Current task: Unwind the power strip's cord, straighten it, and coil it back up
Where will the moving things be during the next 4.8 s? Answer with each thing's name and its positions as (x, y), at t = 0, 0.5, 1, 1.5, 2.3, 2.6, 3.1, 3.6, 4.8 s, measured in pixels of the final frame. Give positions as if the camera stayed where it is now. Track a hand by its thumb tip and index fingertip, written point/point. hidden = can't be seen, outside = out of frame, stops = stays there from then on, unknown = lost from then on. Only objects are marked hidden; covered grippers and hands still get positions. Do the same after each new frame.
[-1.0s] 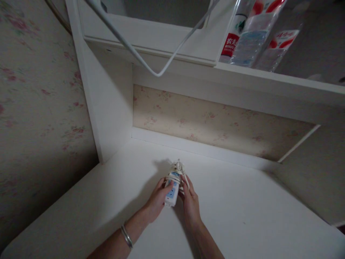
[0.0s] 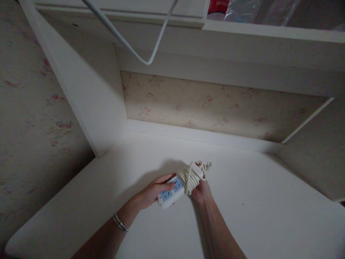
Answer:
white power strip with blue sockets and cord: (180, 185) (176, 184) (173, 182) (163, 167) (170, 185) (167, 175) (165, 169) (167, 182) (166, 171)
left hand: (176, 187)/(181, 176) (171, 187)/(177, 176) (169, 181)/(174, 172) (161, 166)/(164, 160) (166, 184)/(172, 173) (165, 173)/(168, 165) (162, 168)/(166, 167) (164, 178)/(171, 175) (162, 169)/(167, 165)

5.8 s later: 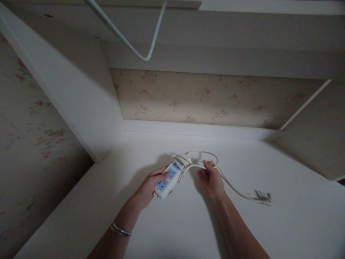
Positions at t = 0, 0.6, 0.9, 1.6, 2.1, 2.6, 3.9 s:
white power strip with blue sockets and cord: (172, 176) (171, 173) (173, 178) (167, 173) (170, 174) (173, 192) (171, 180)
left hand: (171, 174)/(175, 170) (170, 171)/(174, 165) (168, 177)/(175, 172) (165, 170)/(170, 166) (167, 172)/(172, 165) (168, 194)/(177, 183) (163, 183)/(170, 175)
right hand: (204, 161)/(209, 168) (186, 168)/(183, 174) (189, 165)/(187, 167) (205, 160)/(200, 158) (186, 168)/(184, 173) (202, 162)/(199, 162) (216, 159)/(216, 159)

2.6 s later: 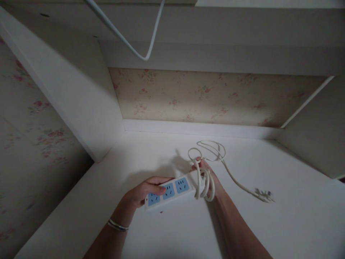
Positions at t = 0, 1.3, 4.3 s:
white power strip with blue sockets and cord: (171, 191) (169, 179) (101, 174)
left hand: (166, 193)/(176, 182) (162, 182)/(169, 174) (139, 171)/(138, 163)
right hand: (201, 161)/(198, 161) (216, 158)/(215, 158) outside

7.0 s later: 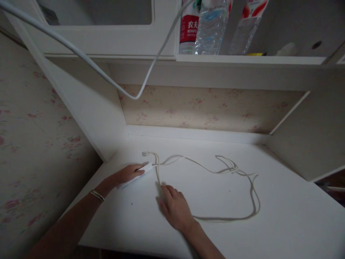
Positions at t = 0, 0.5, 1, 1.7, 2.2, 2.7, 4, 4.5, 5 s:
white power strip with blue sockets and cord: (137, 175) (131, 180) (132, 175) (123, 176) (119, 178) (118, 178) (119, 178) (116, 175) (117, 176)
left hand: (144, 171)/(147, 168) (139, 169)/(140, 175) (137, 164)/(138, 168) (154, 164)/(154, 163) (147, 163)/(150, 158) (148, 161)/(149, 160) (155, 160)/(156, 171) (155, 163)/(152, 170) (154, 161)/(153, 165)
right hand: (163, 201)/(160, 187) (160, 194)/(155, 182) (160, 192)/(155, 187) (254, 176)/(251, 173) unknown

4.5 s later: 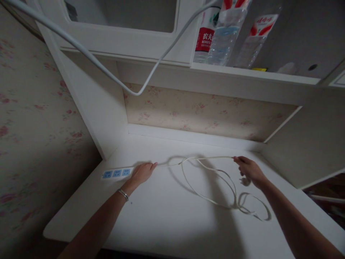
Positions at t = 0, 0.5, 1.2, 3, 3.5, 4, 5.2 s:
left hand: (157, 164)/(153, 170) (156, 161)/(154, 165) (177, 176)/(181, 179) (159, 158)/(165, 152) (196, 174)/(195, 176) (194, 170)/(197, 170) (165, 156)/(166, 156)

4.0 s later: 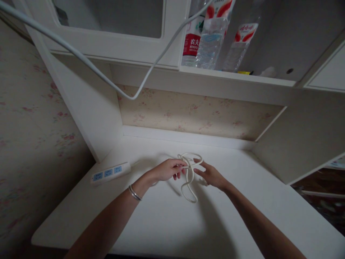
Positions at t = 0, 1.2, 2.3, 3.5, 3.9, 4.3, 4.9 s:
left hand: (185, 169)/(189, 169) (158, 156)/(159, 156) (156, 158)/(159, 157) (173, 168)/(177, 168) (164, 168)/(165, 165) (147, 164)/(149, 156) (147, 167)/(147, 160)
right hand: (196, 170)/(195, 158) (229, 166)/(228, 168) (241, 175)/(236, 170) (172, 164)/(169, 170) (162, 168)/(159, 165) (177, 183)/(174, 180) (188, 167)/(188, 167)

